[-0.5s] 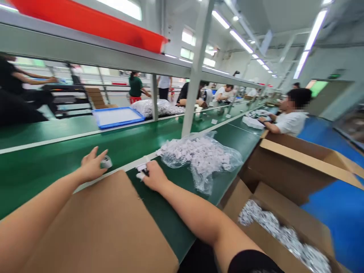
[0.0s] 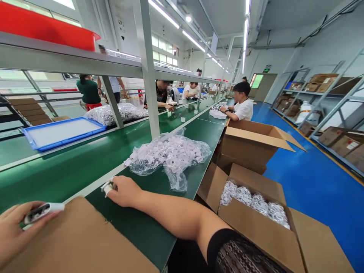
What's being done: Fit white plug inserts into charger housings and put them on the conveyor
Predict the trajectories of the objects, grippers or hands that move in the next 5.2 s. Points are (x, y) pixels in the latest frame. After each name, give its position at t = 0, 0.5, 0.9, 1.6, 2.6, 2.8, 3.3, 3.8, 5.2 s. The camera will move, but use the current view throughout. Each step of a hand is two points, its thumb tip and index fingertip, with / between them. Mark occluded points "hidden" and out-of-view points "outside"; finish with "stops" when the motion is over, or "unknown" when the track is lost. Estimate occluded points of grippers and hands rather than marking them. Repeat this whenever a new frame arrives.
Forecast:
white charger housing: (12, 234) outside outside hidden outside outside outside hidden hidden
white plug insert: (106, 186) (82, 233) outside hidden outside outside outside hidden hidden
right hand: (105, 194)/(109, 190) (96, 243)/(94, 231) (84, 227)/(94, 223) (68, 256)/(65, 261) (76, 236)/(81, 213) (88, 227)/(82, 217) (89, 224)/(88, 230) (83, 246)/(90, 214) (95, 226)/(95, 215)

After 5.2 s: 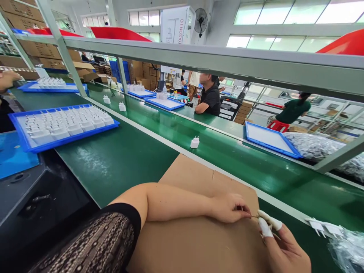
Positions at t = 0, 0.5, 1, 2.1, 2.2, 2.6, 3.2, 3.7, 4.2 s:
clear plastic bag of plug inserts: (348, 254) (348, 254) (348, 254) (348, 254) (348, 254) hidden outside outside outside
left hand: (252, 219)/(251, 220) (255, 218)/(257, 217) (251, 217)/(251, 215) (242, 202)/(240, 199) (242, 202)/(240, 199) (243, 202)/(241, 198) (249, 208)/(244, 203) (251, 208)/(246, 207) (249, 208)/(247, 207)

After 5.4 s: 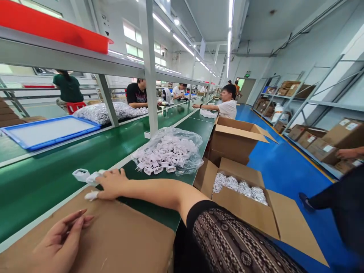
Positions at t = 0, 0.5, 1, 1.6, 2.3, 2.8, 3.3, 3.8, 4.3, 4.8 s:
white charger housing: (81, 175) (81, 175) (81, 175) (9, 221) outside outside outside outside (28, 271) (36, 267)
white plug insert: (93, 178) (92, 201) (96, 202) (97, 206) stops
white plug insert: (101, 174) hidden hidden hidden hidden hidden hidden hidden (115, 197) (115, 197)
right hand: (93, 194)/(94, 181) (95, 209)/(102, 202) (103, 207)/(97, 211) (109, 215)/(101, 223) (93, 224)/(86, 231) (105, 214)/(101, 226) (107, 215)/(100, 228) (107, 215)/(101, 229) (107, 220)/(104, 233) (108, 220)/(107, 232)

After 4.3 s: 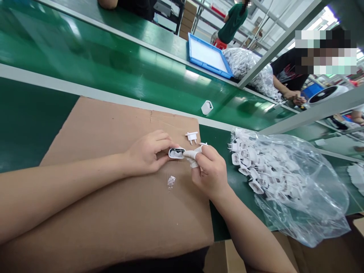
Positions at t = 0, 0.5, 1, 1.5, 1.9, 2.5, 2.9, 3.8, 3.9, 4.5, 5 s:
white charger housing: (207, 108) (207, 108) (207, 108) (207, 108) (207, 108) (207, 108) (207, 108) (207, 108) (207, 108) (133, 90) (156, 157)
left hand: (173, 153)/(181, 150) (172, 154)/(180, 151) (172, 154)/(180, 151) (172, 154)/(180, 152) (172, 154)/(180, 152) (173, 154)/(180, 151) (173, 154)/(180, 152) (171, 140)/(173, 124) (158, 114)/(156, 100) (143, 93)/(132, 90) (171, 167)/(161, 145)
right hand: (197, 160)/(191, 167) (199, 162)/(194, 170) (200, 167)/(196, 174) (195, 164)/(193, 172) (196, 162)/(194, 169) (196, 161)/(192, 168) (196, 162)/(191, 169) (217, 144)/(220, 133) (202, 145)/(209, 131) (201, 139)/(201, 128) (208, 142)/(205, 131)

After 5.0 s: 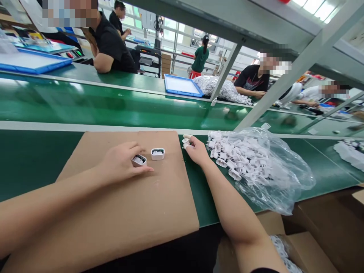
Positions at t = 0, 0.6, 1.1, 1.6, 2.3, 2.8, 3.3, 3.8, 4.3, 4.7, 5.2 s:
white charger housing: (158, 154) (156, 152) (164, 170) (166, 175) stops
left hand: (153, 167)/(146, 155) (156, 154)/(157, 151) (160, 174)/(168, 166) (164, 177)/(171, 173) (164, 177)/(170, 173) (164, 177)/(169, 174) (163, 177)/(170, 172) stops
right hand: (185, 146)/(182, 138) (209, 152)/(203, 151) (210, 148)/(203, 146) (176, 173)/(174, 171) (181, 170)/(175, 172) (186, 175)/(176, 179) (185, 172)/(174, 172) (186, 174)/(177, 174) (184, 174)/(174, 173) (185, 174)/(176, 173) (187, 174)/(175, 170)

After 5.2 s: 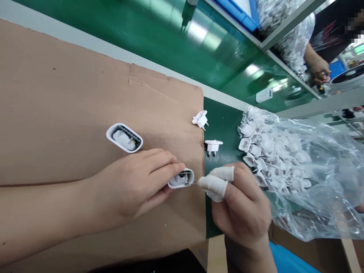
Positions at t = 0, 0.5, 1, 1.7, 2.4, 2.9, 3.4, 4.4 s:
white charger housing: (181, 179) (180, 178) (181, 179) (157, 128) (179, 174) (174, 152) (170, 149) (166, 152)
thin metal pin: (193, 184) (222, 145) (230, 144) stops
white plug insert: hidden hidden hidden (197, 128) (219, 137) (200, 143) (177, 151) (170, 151)
left hand: (171, 180)/(188, 172) (173, 180)/(187, 172) (176, 186)/(184, 178) (156, 133)/(161, 128) (175, 179)/(186, 170) (171, 157)/(176, 147) (171, 155)/(166, 149) (170, 157)/(164, 153)
right hand: (216, 185)/(200, 180) (233, 147)/(229, 145) (250, 148)/(238, 139) (203, 142)/(197, 121) (228, 147)/(219, 128) (207, 148)/(201, 135) (196, 153)/(180, 141) (193, 157)/(172, 159)

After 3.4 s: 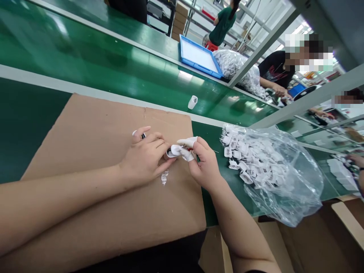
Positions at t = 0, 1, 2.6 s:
right hand: (188, 151)/(177, 144) (186, 155)/(174, 157) (185, 152)/(191, 148)

